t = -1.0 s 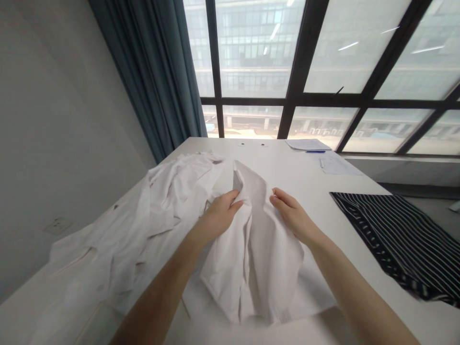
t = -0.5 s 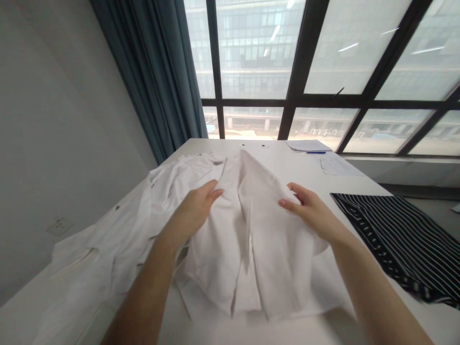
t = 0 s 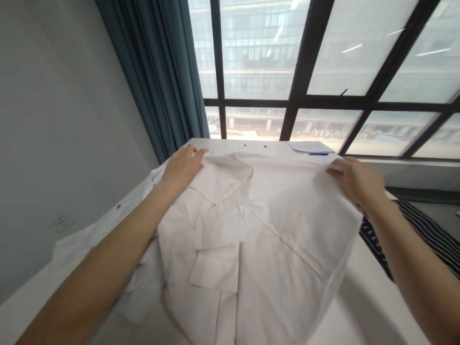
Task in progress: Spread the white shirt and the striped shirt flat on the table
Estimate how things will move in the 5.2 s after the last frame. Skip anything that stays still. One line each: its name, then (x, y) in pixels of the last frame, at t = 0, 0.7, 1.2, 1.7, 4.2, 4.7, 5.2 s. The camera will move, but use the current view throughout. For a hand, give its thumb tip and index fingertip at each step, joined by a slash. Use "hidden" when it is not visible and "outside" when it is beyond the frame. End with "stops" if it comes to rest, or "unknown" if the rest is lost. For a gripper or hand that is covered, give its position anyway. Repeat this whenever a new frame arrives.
white shirt: (255, 244) (241, 259) (244, 255) (246, 253) (228, 216) (203, 211) (178, 207)
left hand: (203, 162)/(207, 154) (203, 248)/(201, 228) (161, 219)/(163, 219) (130, 189)/(135, 191) (171, 166)/(159, 152) unknown
right hand: (329, 172)/(330, 169) (243, 240)/(233, 232) (331, 185)/(323, 182) unknown

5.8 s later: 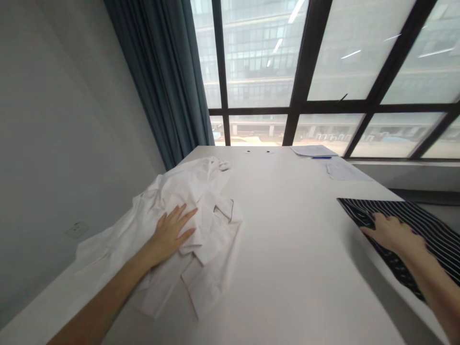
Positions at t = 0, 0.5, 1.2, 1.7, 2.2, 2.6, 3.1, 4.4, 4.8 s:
white shirt: (183, 230) (212, 250) stops
black striped shirt: (410, 235) (333, 241) (281, 220) (261, 234) (262, 236) (267, 234) (270, 236) (273, 237) (303, 236)
left hand: (191, 227)/(194, 211) (258, 211)/(257, 197) (193, 181)/(202, 173) (194, 187)/(192, 182) (239, 227)/(238, 224) (256, 224)/(254, 201) (255, 228)/(258, 202) (259, 204)/(260, 191) (287, 285)/(292, 254)
right hand: (358, 223)/(367, 223) (313, 202)/(317, 210) (336, 171)/(332, 178) (318, 191)/(318, 185) (255, 263)/(245, 241) (269, 196)/(264, 198) (287, 190)/(287, 198) (265, 215)/(262, 210) unknown

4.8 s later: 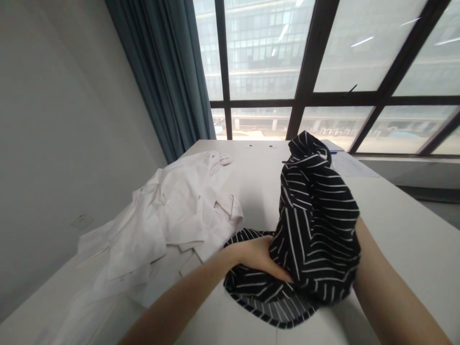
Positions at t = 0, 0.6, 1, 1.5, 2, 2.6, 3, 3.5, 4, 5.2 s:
black striped shirt: (305, 235) (166, 203) (161, 215) stops
left hand: (289, 287)/(294, 254) (133, 171)/(129, 176) (194, 198)/(198, 193) (247, 242)/(255, 230) (247, 243)/(255, 233) (247, 243)/(256, 233) (247, 243)/(255, 232) (245, 249)/(255, 237) stops

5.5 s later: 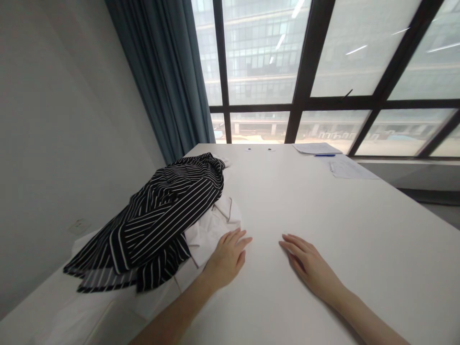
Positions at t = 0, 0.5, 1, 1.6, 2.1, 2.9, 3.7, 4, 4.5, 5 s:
black striped shirt: (160, 218) (160, 218) (160, 218) (160, 218) (160, 218) (165, 216) (181, 219) (182, 218) (180, 220) (189, 212)
left hand: (241, 251)/(252, 239) (241, 251)/(252, 239) (241, 251)/(252, 239) (241, 251)/(252, 239) (203, 213)/(200, 194) (224, 234)/(232, 235) (188, 217)/(188, 215) (193, 212)/(191, 219) (226, 232)/(228, 240) (205, 239)/(207, 222)
right hand: (292, 256)/(280, 244) (291, 255)/(279, 243) (291, 255)/(279, 243) (292, 254)/(280, 243) (294, 251)/(284, 240) (291, 250)/(283, 238) (290, 251)/(283, 239) (288, 253)/(280, 239) (254, 252)/(252, 227) (300, 219)/(291, 214)

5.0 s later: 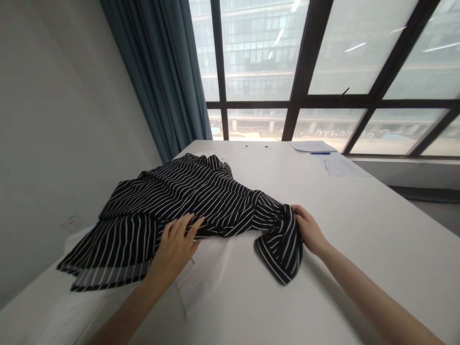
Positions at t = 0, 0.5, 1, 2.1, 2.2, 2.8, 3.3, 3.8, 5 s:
black striped shirt: (183, 209) (198, 214) (237, 228) (253, 231) (252, 231) (250, 232) (248, 235) (253, 255) (259, 253)
left hand: (198, 235)/(201, 219) (200, 256)/(212, 252) (303, 304)/(297, 300) (236, 214)/(236, 203) (236, 211)/(236, 202) (204, 217)/(208, 206) (174, 234)/(171, 231) (168, 231)/(166, 237) (199, 208)/(202, 206)
right hand: (292, 215)/(283, 211) (330, 202)/(323, 200) unknown

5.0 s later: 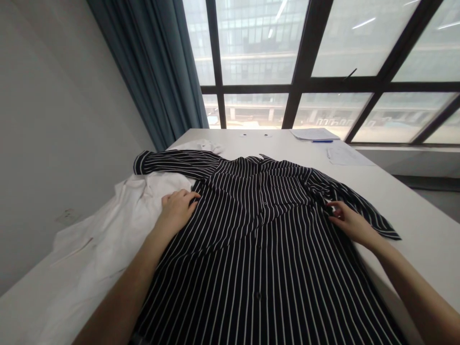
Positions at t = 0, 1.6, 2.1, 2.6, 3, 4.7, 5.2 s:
left hand: (195, 201)/(198, 198) (196, 203)/(190, 198) (190, 198)/(187, 201) (186, 197)/(186, 201) (184, 194)/(183, 196) (191, 198)/(189, 202) (188, 196)/(186, 199)
right hand: (330, 216)/(326, 207) (336, 214)/(337, 208) unknown

